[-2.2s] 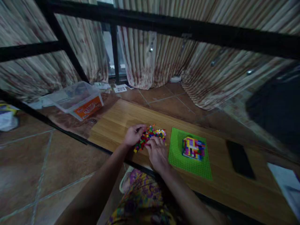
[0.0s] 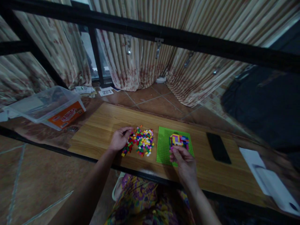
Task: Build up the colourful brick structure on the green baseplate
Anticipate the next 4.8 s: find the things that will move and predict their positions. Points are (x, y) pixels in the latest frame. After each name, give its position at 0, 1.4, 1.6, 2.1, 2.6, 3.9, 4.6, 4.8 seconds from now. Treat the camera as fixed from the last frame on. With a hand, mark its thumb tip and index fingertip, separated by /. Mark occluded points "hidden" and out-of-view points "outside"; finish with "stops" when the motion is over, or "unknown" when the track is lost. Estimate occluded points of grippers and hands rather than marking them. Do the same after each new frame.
small pink brick: (172, 149) (189, 148) (185, 144) (185, 144) (185, 144) hidden hidden hidden
right hand: (173, 149)/(173, 148) (190, 147)/(189, 147) (187, 146)/(185, 145) (186, 144)/(189, 144) (185, 144)/(186, 144) (131, 155)/(129, 152) (135, 151)/(131, 150) (133, 151)/(130, 152)

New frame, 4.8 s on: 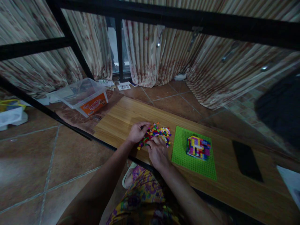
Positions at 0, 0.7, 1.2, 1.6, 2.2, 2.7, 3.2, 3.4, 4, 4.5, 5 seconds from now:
small red brick: hidden hidden hidden (161, 138) (162, 137) (201, 149) (205, 146) (205, 146) (204, 146) (204, 146) hidden
right hand: (148, 145)/(145, 146) (161, 140)/(157, 141) (160, 139)/(156, 137) (163, 140)/(160, 140) (165, 140)/(160, 137) (204, 153)/(201, 150) (207, 149)/(205, 148) (207, 148)/(205, 147) (208, 148)/(203, 148) (206, 147)/(204, 147) (208, 147)/(209, 148)

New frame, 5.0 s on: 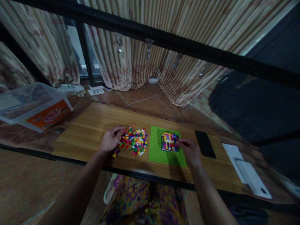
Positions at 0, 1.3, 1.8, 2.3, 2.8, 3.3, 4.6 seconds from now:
small yellow brick: (115, 156) hidden (140, 153) (177, 149) (175, 145) (174, 145) hidden
right hand: (177, 141)/(178, 141) (118, 156)/(117, 157) (143, 154)/(139, 151) (179, 150)/(177, 146) (176, 145)/(174, 144) (175, 145)/(173, 145) (176, 141)/(178, 139)

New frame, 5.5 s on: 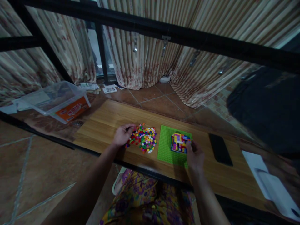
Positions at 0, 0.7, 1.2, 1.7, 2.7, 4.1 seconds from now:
small yellow brick: hidden hidden hidden hidden (137, 141) (153, 138)
right hand: (188, 142)/(189, 141) (171, 150)/(170, 146) (146, 149)/(143, 145) (131, 143)/(133, 141) (138, 143)/(136, 141) (155, 142)/(151, 139)

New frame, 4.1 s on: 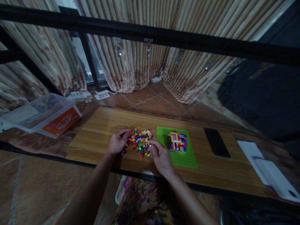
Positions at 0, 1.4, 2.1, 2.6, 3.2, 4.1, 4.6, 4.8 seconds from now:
small yellow brick: (150, 141) (182, 144) hidden hidden hidden hidden hidden hidden
small pale brick: hidden hidden hidden (142, 143) (162, 146) (179, 143) stops
right hand: (152, 146)/(148, 142) (183, 145)/(184, 145) (181, 148)/(181, 146) (144, 145)/(141, 143) (162, 149)/(161, 146) (180, 146)/(179, 145) stops

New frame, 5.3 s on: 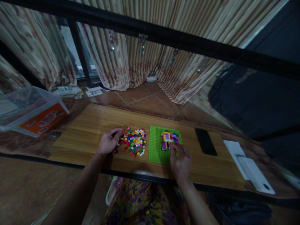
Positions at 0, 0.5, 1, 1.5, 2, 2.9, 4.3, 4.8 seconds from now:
small orange-yellow brick: hidden hidden hidden (139, 141) (145, 144) (169, 143) (168, 142) hidden
right hand: (172, 147)/(170, 146) (174, 151)/(172, 146) (146, 146)/(143, 143) (140, 144)/(138, 144) (146, 145)/(144, 146) (171, 145)/(168, 144) (171, 143)/(169, 144) (172, 148)/(171, 144)

